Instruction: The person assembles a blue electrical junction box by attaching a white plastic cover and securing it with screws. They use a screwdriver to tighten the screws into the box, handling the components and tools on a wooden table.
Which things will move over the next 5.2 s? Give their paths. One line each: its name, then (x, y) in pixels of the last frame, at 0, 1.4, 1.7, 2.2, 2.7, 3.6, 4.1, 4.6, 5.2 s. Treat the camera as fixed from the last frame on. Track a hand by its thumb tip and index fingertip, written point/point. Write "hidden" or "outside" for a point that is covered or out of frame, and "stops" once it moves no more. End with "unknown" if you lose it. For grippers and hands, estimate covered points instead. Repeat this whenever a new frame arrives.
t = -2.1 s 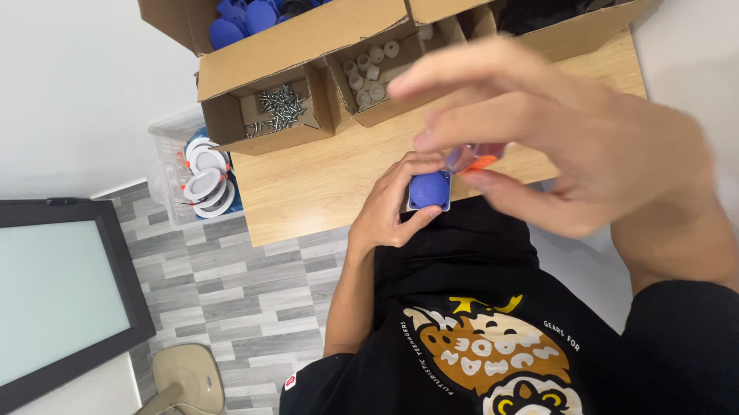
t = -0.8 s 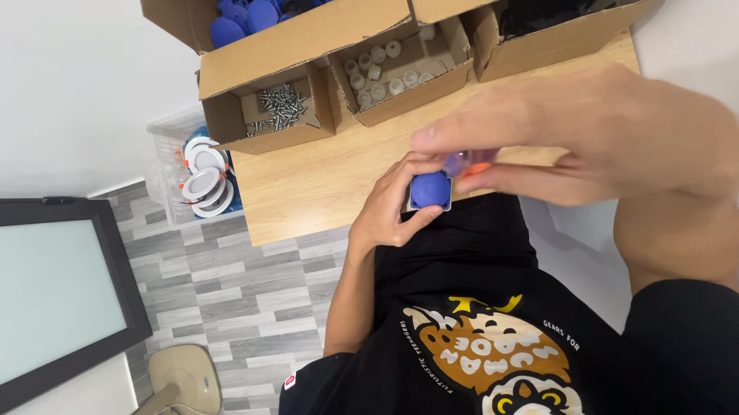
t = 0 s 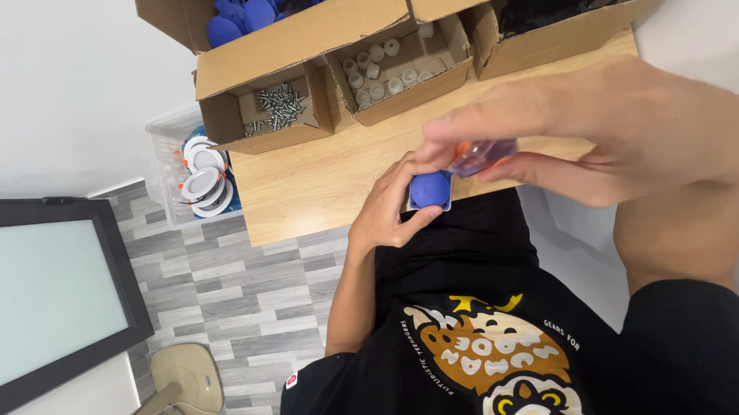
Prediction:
blue junction box with white base: (430, 190) (428, 188) (432, 188) (431, 182) (426, 164) stops
orange-handled screwdriver: (476, 158) (447, 94) (335, 102) (294, 79) (388, 78) (552, 203) (574, 182) (571, 174) (570, 175)
small silver screw: hidden (439, 167) (439, 165) (439, 161) (433, 145) stops
small silver screw: hidden hidden hidden hidden (244, 80) (380, 195) (387, 202) stops
left hand: (440, 209)/(435, 174) (444, 211)/(430, 158) (438, 212)/(431, 161) (435, 201)/(425, 154) (421, 191)/(386, 142) (388, 194)/(385, 188) (391, 206)/(384, 199) stops
right hand: (500, 159)/(432, 129) (455, 111)/(457, 64) (342, 116)/(346, 90) (303, 90)/(290, 58) (410, 93)/(444, 42) (603, 194)/(676, 184) (652, 179)/(703, 130) (647, 171)/(690, 126) (642, 173)/(689, 127)

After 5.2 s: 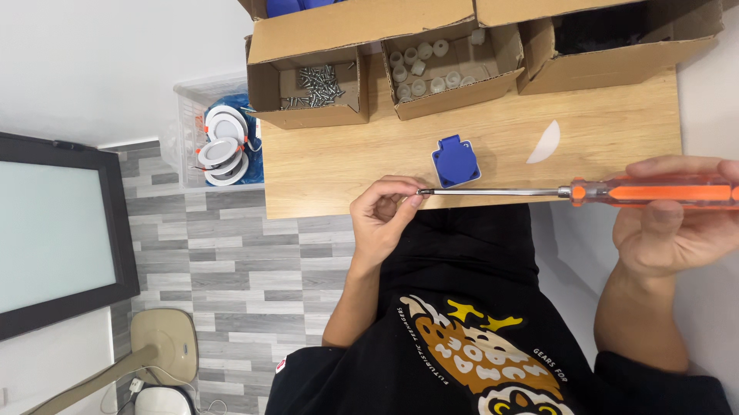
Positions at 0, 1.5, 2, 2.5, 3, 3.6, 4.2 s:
blue junction box with white base: (456, 163) (457, 166) (462, 176) stops
orange-handled screwdriver: (600, 193) (652, 144) (607, 104) (570, 113) (560, 119) (560, 113) (563, 125)
small silver screw: (419, 191) (496, 192) (493, 166) stops
left hand: (420, 198)/(415, 192) (460, 184)/(482, 164) (470, 198)/(488, 160) stops
right hand: (672, 200)/(729, 161) (703, 134)/(663, 96) (615, 102)/(696, 28) (544, 146)/(595, 49) (484, 133)/(555, 50) (522, 146)/(558, 58) (573, 146)/(562, 61)

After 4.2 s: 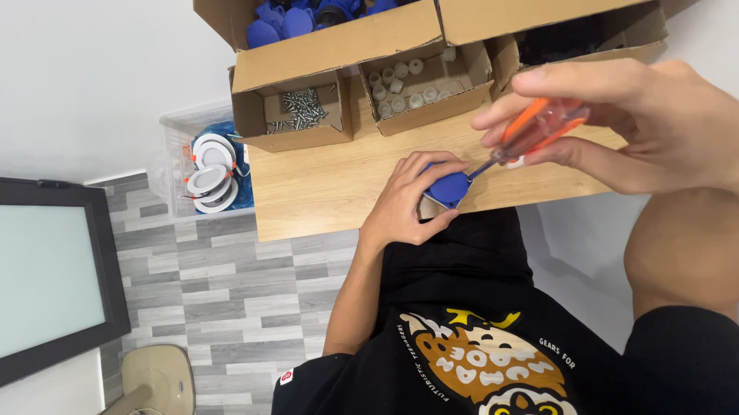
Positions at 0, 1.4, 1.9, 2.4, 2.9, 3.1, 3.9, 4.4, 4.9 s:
orange-handled screwdriver: (525, 136) (523, 130) (523, 149) (524, 130) (523, 151) (517, 140) (520, 155) (515, 140) (519, 146)
right hand: (539, 153)/(515, 81) (479, 140)/(512, 78) (540, 161)/(491, 128) (464, 139)/(516, 77) (539, 158)/(492, 126) (496, 170)/(511, 109) (537, 159)/(492, 123) (450, 143)/(491, 97) (530, 156)/(492, 97)

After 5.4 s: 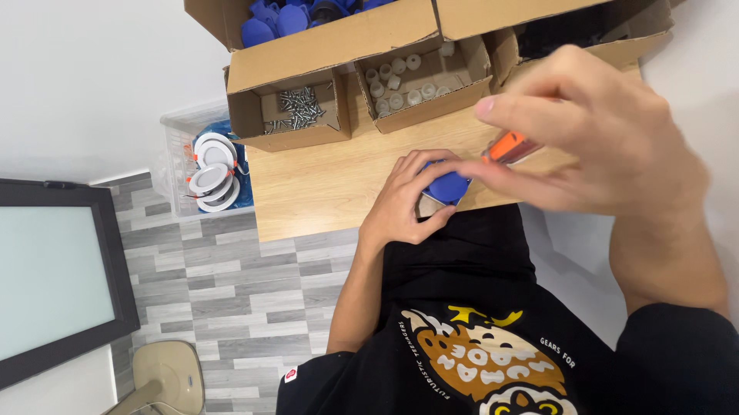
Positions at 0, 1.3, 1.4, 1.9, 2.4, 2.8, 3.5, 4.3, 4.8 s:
orange-handled screwdriver: (506, 149) (510, 161) (510, 163) (572, 139) (496, 115) (343, 88) (476, 115) (553, 215) (554, 221)
small silver screw: hidden hidden hidden hidden hidden hidden (323, 106) (402, 217) (409, 223)
left hand: (454, 206)/(462, 164) (457, 206)/(464, 166) (458, 206)/(464, 166) (456, 202)/(456, 162) (455, 203)/(457, 157) (455, 200)/(447, 163) (428, 194)/(415, 165) (418, 229)/(405, 201) (416, 225)/(413, 217)
right hand: (470, 156)/(488, 111) (509, 194)/(499, 118) (512, 203)/(501, 117) (566, 159)/(574, 114) (523, 127)/(534, 65) (345, 106)/(356, 84) (506, 130)/(553, 90) (598, 221)/(656, 200) (605, 225)/(659, 203)

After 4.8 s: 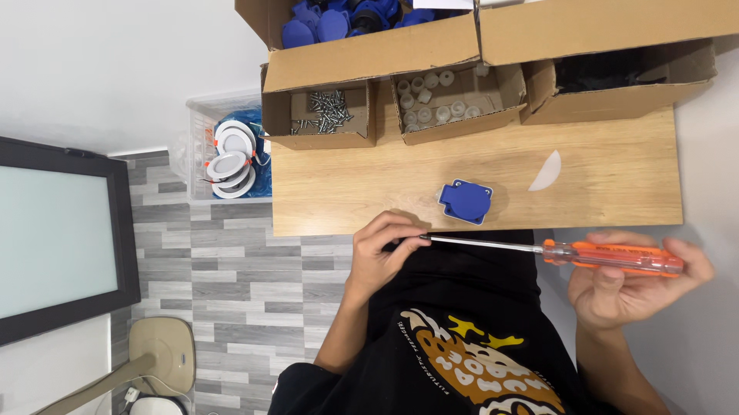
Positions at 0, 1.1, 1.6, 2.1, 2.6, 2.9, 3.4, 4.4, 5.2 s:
orange-handled screwdriver: (563, 252) (559, 241) (559, 240) (588, 228) (646, 226) (639, 200) (595, 183) (557, 207) (557, 208)
small silver screw: (421, 237) (422, 239) (422, 241) (437, 255) (491, 247) (497, 224) (498, 215) stops
left hand: (428, 240)/(425, 232) (422, 246)/(417, 243) (423, 248)/(413, 246) (443, 273)/(434, 258) (465, 227)/(491, 212) (460, 233)/(483, 198) (480, 243)/(478, 190) stops
right hand: (615, 263)/(671, 249) (620, 245)/(657, 226) (618, 244)/(656, 222) (646, 225)/(692, 191) (668, 235)/outside (655, 212)/outside (595, 193)/(670, 127) (516, 234)/(562, 171) (502, 217)/(556, 172)

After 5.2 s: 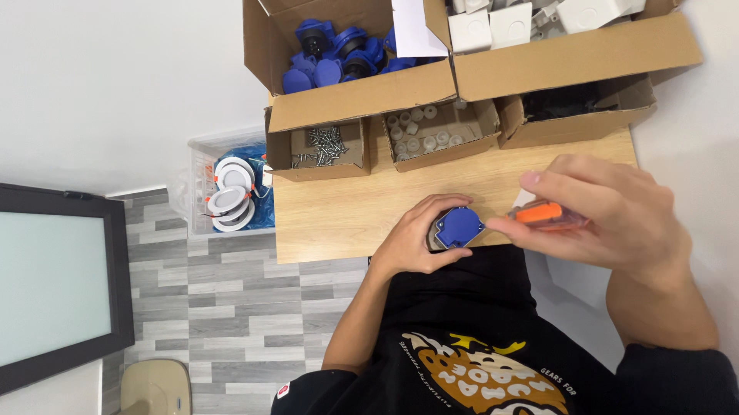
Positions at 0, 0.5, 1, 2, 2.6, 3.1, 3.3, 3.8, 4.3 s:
orange-handled screwdriver: (533, 216) (538, 228) (533, 212) (534, 213) (535, 241) (536, 222) (528, 221) (532, 224) (523, 225)
right hand: (488, 227)/(529, 185) (577, 231)/(527, 201) (492, 224)/(535, 175) (494, 220)/(524, 186) (560, 248)/(534, 232) (489, 226)/(524, 187) (480, 244)/(525, 193) (543, 242)/(516, 205) (477, 229)/(527, 203)

